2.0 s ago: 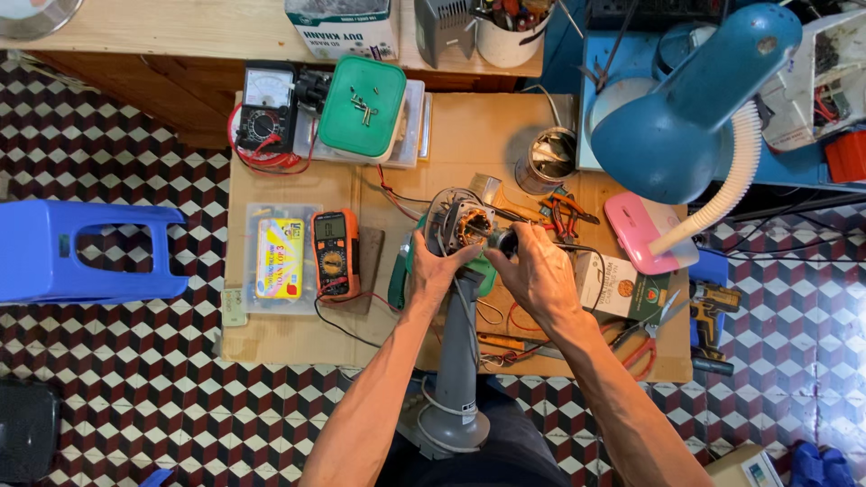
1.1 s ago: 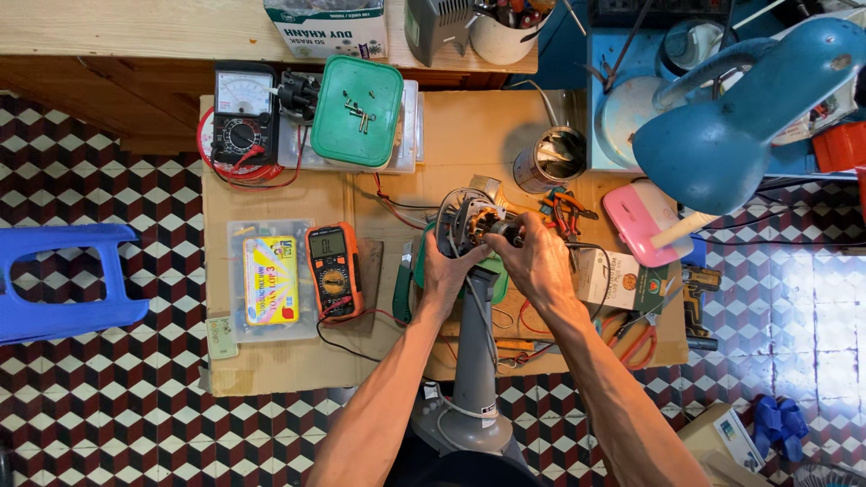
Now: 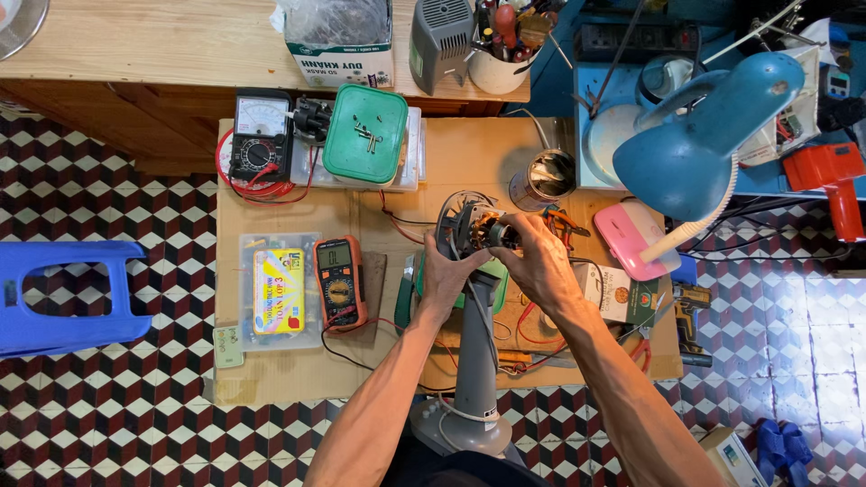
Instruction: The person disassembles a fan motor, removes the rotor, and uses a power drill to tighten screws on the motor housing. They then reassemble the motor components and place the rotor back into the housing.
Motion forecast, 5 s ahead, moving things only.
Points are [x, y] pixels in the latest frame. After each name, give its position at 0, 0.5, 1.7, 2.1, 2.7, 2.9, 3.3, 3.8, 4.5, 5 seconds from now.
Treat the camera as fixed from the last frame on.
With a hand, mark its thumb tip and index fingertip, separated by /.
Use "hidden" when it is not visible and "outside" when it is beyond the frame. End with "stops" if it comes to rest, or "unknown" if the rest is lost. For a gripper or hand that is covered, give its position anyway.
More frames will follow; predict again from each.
gray fan stand with motor: [478, 331] [479, 331] [479, 331] [482, 331] [481, 332] [484, 330] [547, 335] [569, 325] [538, 317] [537, 317]
metal rotor with shaft: [502, 234] [502, 234] [496, 230] [492, 229] [450, 233] [448, 225] [512, 224] [540, 221] [522, 218] [523, 216]
left hand: [494, 252]/[459, 229] [494, 256]/[462, 228] [448, 219]/[463, 221] [444, 218]/[461, 221] [425, 224]/[449, 222] [425, 223]/[451, 223] [454, 226]/[480, 225] [496, 198]/[538, 202] [464, 206]/[502, 207] [464, 205]/[503, 209]
right hand: [491, 252]/[503, 218] [491, 248]/[510, 220] [487, 244]/[506, 219] [481, 245]/[505, 217] [465, 347]/[507, 311] [478, 349]/[503, 305] [540, 356]/[557, 311] [555, 341]/[582, 300] [515, 231]/[530, 206] [516, 229]/[533, 202]

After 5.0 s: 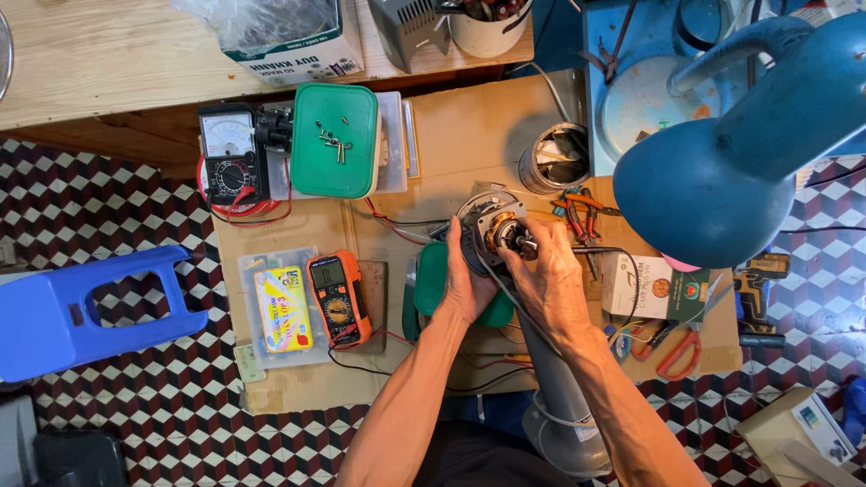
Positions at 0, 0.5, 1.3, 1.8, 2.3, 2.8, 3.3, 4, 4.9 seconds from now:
gray fan stand with motor: [543, 345] [541, 345] [551, 348] [548, 347] [549, 357] [552, 344] [553, 364] [556, 364] [552, 357]
metal rotor with shaft: [513, 237] [510, 240] [509, 241] [503, 243] [505, 249] [488, 236] [537, 238] [519, 233] [530, 232]
left hand: [451, 219]/[500, 215] [447, 218]/[497, 215] [449, 222]/[503, 218] [446, 222]/[496, 217] [441, 223]/[494, 215] [440, 220]/[491, 213] [468, 219]/[519, 223] stops
right hand: [506, 253]/[524, 218] [511, 259]/[538, 227] [525, 259]/[531, 256] [522, 257]/[529, 259] [511, 266]/[530, 267] [519, 331]/[556, 288] [540, 255]/[556, 234] [535, 261]/[533, 235] [535, 246]/[543, 235]

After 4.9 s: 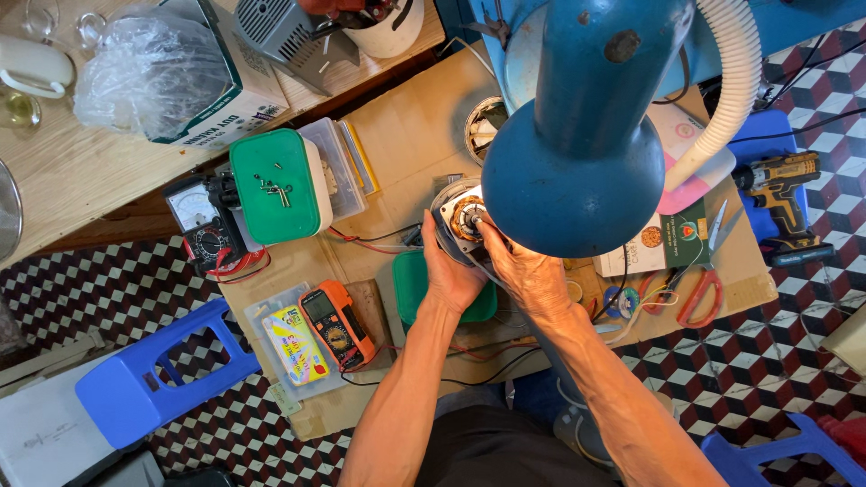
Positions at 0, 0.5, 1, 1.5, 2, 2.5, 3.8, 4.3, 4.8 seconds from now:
gray fan stand with motor: [540, 331] [544, 321] [501, 342] [500, 362] [500, 399] [477, 442] [323, 426] [283, 398] [313, 398]
metal rotor with shaft: [472, 218] [466, 226] [385, 271] [380, 297] [374, 349] [353, 451] [246, 377] [224, 354] [234, 343]
motor end cover with black gearbox: [222, 191] [222, 191] [222, 191] [222, 191] [222, 191] [222, 191] [222, 191] [231, 189] [155, 222]
left hand: [424, 211]/[477, 200] [416, 219]/[464, 204] [343, 282]/[383, 249] [339, 314]/[375, 277] [330, 374]/[369, 327] [332, 486]/[350, 434] [202, 396]/[242, 355] [184, 373]/[222, 338] [192, 364]/[232, 324]
right hand: [481, 229]/[487, 217] [544, 234]/[541, 231] [658, 260]/[669, 238] [641, 280]/[652, 256] [633, 299]/[630, 281] [528, 328]/[531, 301] [232, 225]/[220, 184] [246, 204]/[232, 169] [177, 241]/[165, 189]

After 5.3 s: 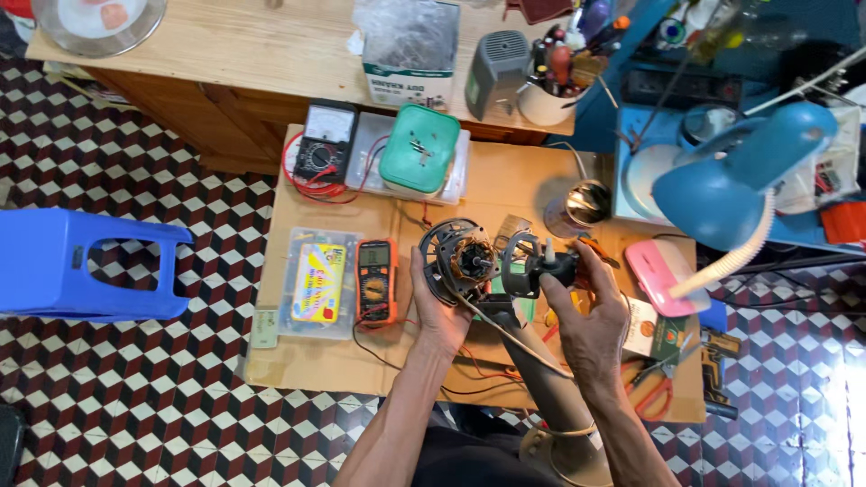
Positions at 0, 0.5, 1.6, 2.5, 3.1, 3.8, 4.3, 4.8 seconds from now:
gray fan stand with motor: [532, 358] [590, 368] [605, 356] [597, 354] stops
metal rotor with shaft: [475, 260] hidden [620, 281] hidden hidden hidden hidden hidden
motor end cover with black gearbox: [537, 266] [596, 272] [651, 286] [657, 288] [637, 282] [623, 279] [626, 282] [630, 289]
left hand: [412, 251]/[462, 241] [502, 248]/[542, 246] [570, 249]/[569, 252] [575, 246]/[586, 261] [553, 249]/[560, 256] [552, 254]/[551, 257] [559, 253]/[569, 257] [563, 260]/[572, 261]
right hand: [545, 280]/[575, 243] [595, 290]/[645, 256] [697, 297]/[676, 284] [687, 298]/[691, 279] [645, 295]/[669, 285] [626, 295]/[651, 279] [622, 294]/[639, 279] [626, 299]/[639, 290]

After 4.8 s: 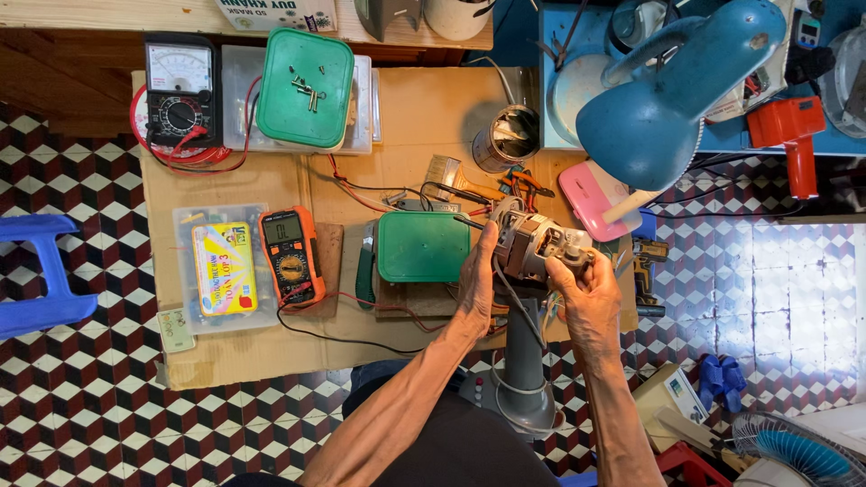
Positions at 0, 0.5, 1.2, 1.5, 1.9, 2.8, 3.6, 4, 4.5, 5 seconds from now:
gray fan stand with motor: [524, 329] [521, 347] [488, 335] [476, 323] [438, 315] [326, 338] [372, 298] [339, 304] [292, 325] [314, 315]
motor end cover with black gearbox: [558, 252] [503, 247] [446, 230] [429, 233] [381, 230] [383, 233] [451, 231] [409, 213] [312, 224] [354, 219]
open tin can: [507, 138] [507, 138] [507, 138] [507, 138] [507, 138] [507, 138] [507, 138] [507, 138] [494, 152] [483, 250]
left hand: [485, 230]/[499, 224] [438, 231]/[480, 229] [376, 231]/[404, 216] [384, 242]/[400, 227] [355, 244]/[394, 228] [368, 260]/[374, 224] [432, 244]/[426, 213] [394, 223]/[403, 201] [307, 236]/[328, 231] [343, 224]/[356, 220]
right hand: [554, 264]/[568, 251] [498, 281]/[538, 244] [460, 320]/[476, 292] [447, 320]/[468, 291] [413, 317]/[437, 284] [440, 311]/[443, 283] [464, 273]/[484, 229] [506, 207]/[499, 200] [509, 173]/[502, 173] [501, 258]/[500, 246]

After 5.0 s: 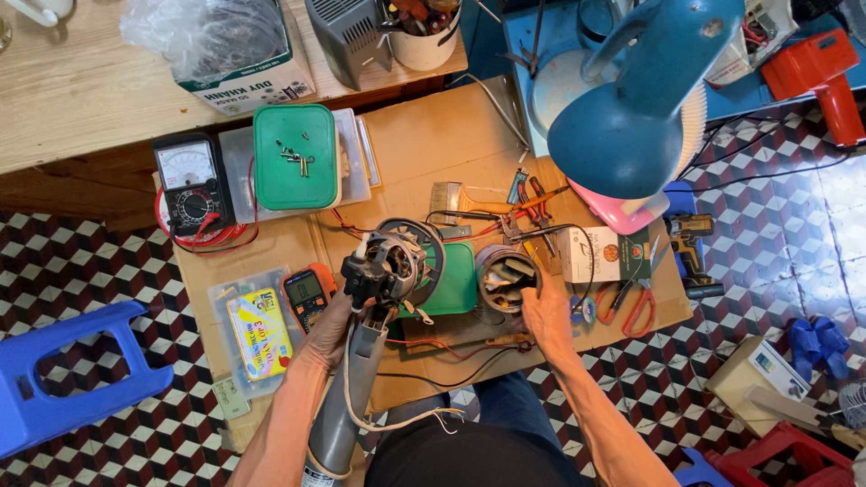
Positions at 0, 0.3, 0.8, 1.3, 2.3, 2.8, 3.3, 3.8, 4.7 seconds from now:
gray fan stand with motor: [355, 372] [370, 367] [408, 377] [428, 372] [415, 351] [413, 357] [406, 365] [419, 355] [419, 355]
motor end cover with black gearbox: [374, 273] [402, 270] [477, 293] [507, 295] [501, 276] [504, 279] [507, 284] stops
open tin can: [506, 280] [487, 284] hidden hidden hidden hidden hidden [465, 293] [465, 293]
left hand: [361, 284]/[375, 275] [394, 286]/[405, 265] [469, 313]/[461, 253] [497, 310]/[481, 263] [485, 297]/[483, 255] [501, 327]/[488, 256] [516, 320]/[497, 262] [339, 215]/[326, 206] [298, 171]/[289, 169]
right hand: [528, 282]/[526, 267] [510, 282]/[508, 276] [534, 307]/[532, 288] [583, 299]/[555, 278] [548, 298]/[545, 273] [547, 293]/[549, 267] [537, 301]/[544, 281] [569, 301]/[580, 280] [592, 298]/[605, 280]

